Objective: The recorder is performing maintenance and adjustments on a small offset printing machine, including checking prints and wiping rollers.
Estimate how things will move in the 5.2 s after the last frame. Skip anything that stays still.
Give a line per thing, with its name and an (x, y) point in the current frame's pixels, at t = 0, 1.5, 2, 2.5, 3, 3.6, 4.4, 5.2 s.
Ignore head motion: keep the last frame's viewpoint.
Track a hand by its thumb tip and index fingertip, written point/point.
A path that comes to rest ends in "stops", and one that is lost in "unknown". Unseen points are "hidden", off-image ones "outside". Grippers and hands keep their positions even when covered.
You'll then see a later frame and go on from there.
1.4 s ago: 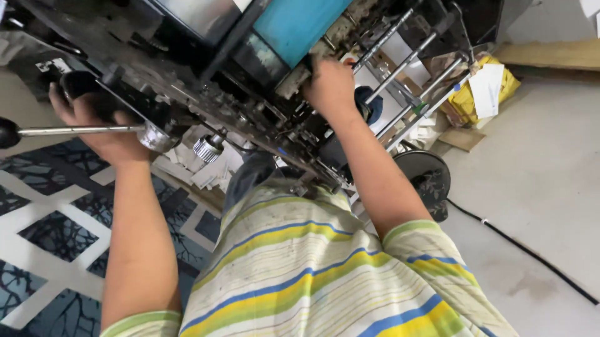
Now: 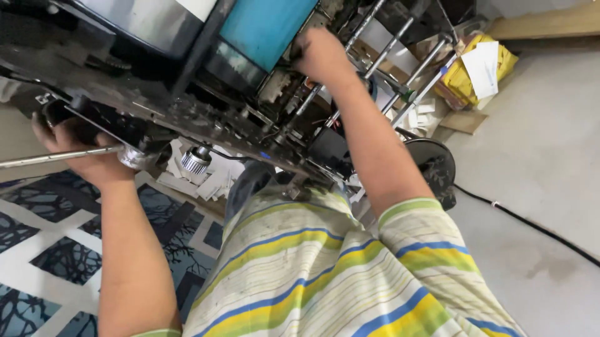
black handwheel: (75, 120) (58, 122) (64, 123) (70, 127) (112, 128) (102, 121) (78, 117) (80, 120)
dark cleaning rag: (298, 51) hidden (331, 98) hidden hidden (352, 93) (302, 44) (317, 14)
left hand: (95, 122)/(63, 107) (40, 110)/(39, 94) (68, 121)/(46, 105) (81, 123)/(51, 105) (176, 157)/(151, 152) (189, 177)/(157, 163) (113, 116)/(93, 113) (115, 120)/(97, 119)

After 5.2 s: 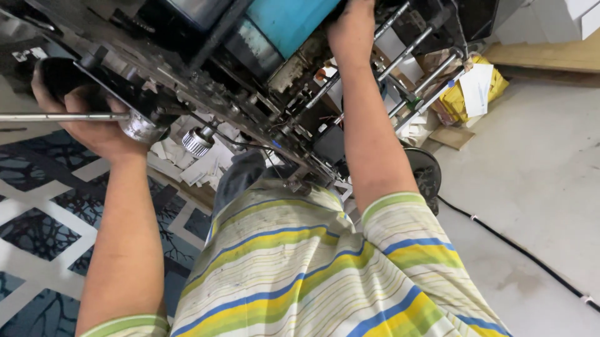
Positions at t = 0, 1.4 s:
dark cleaning rag: (337, 13) (353, 53)
right hand: (338, 17)/outside (355, 0)/outside

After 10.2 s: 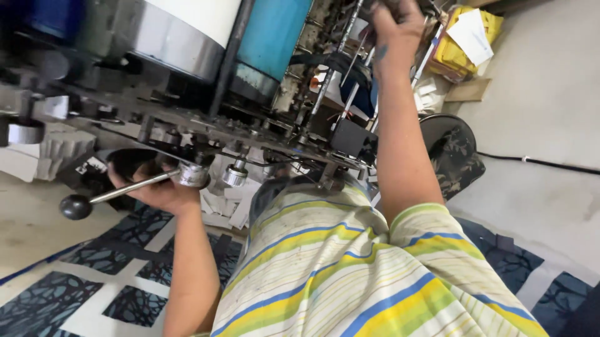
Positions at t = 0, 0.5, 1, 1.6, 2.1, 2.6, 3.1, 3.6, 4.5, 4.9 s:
black handwheel: (139, 168) (143, 177) (184, 158) (150, 171) (141, 173) (144, 165) stops
dark cleaning rag: (336, 62) (309, 62) (363, 45) (365, 44) (354, 48) (356, 48) (324, 14) (331, 20) (330, 26) (361, 45)
left hand: (163, 160)/(153, 162) (177, 176)/(140, 173) (277, 202)/(255, 205) (158, 174)/(133, 175) (139, 172)/(115, 172) (147, 166)/(121, 165) (136, 177)/(118, 171) (151, 161)/(126, 165) (163, 153)/(139, 160) (136, 178)/(112, 173)
right hand: (385, 6)/(383, 5) (318, 65)/(320, 56) (352, 9)/outside (368, 14)/(370, 6) (314, 33)/(316, 8) (313, 24)/(312, 8) (315, 17)/(320, 9) (322, 24)/(324, 10) (323, 29)/(329, 12) (312, 28)/(315, 14)

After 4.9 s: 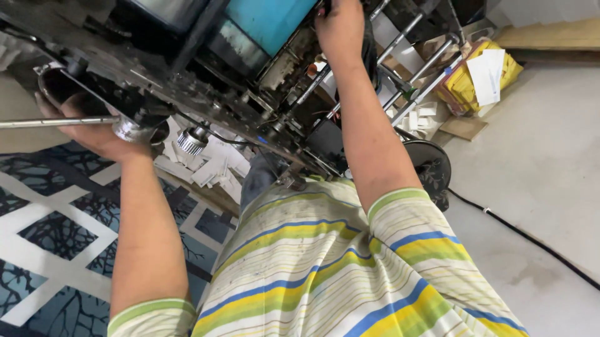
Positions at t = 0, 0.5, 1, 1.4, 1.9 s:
dark cleaning rag: (367, 47) (373, 39) (343, 0) (342, 5) (335, 12)
left hand: (65, 107)/(38, 92) (67, 108)/(42, 94) (79, 97)/(43, 87) (101, 91)/(72, 91) (77, 103)/(38, 96)
right hand: (323, 8)/outside (330, 1)/outside (334, 1)/(336, 3) (334, 7)/outside (329, 13)/outside

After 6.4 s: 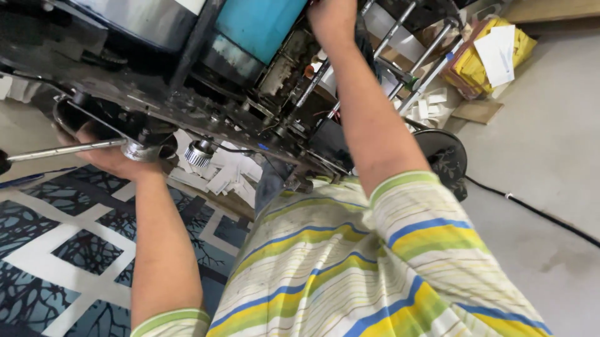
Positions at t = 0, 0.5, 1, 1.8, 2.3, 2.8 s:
black handwheel: (89, 122) (94, 122) (96, 123) (91, 127) (100, 126) (96, 125)
left hand: (86, 127)/(63, 114) (84, 133)/(69, 123) (112, 110)/(73, 109) (99, 114)/(72, 109) (127, 115)/(82, 105) (119, 116)/(75, 106)

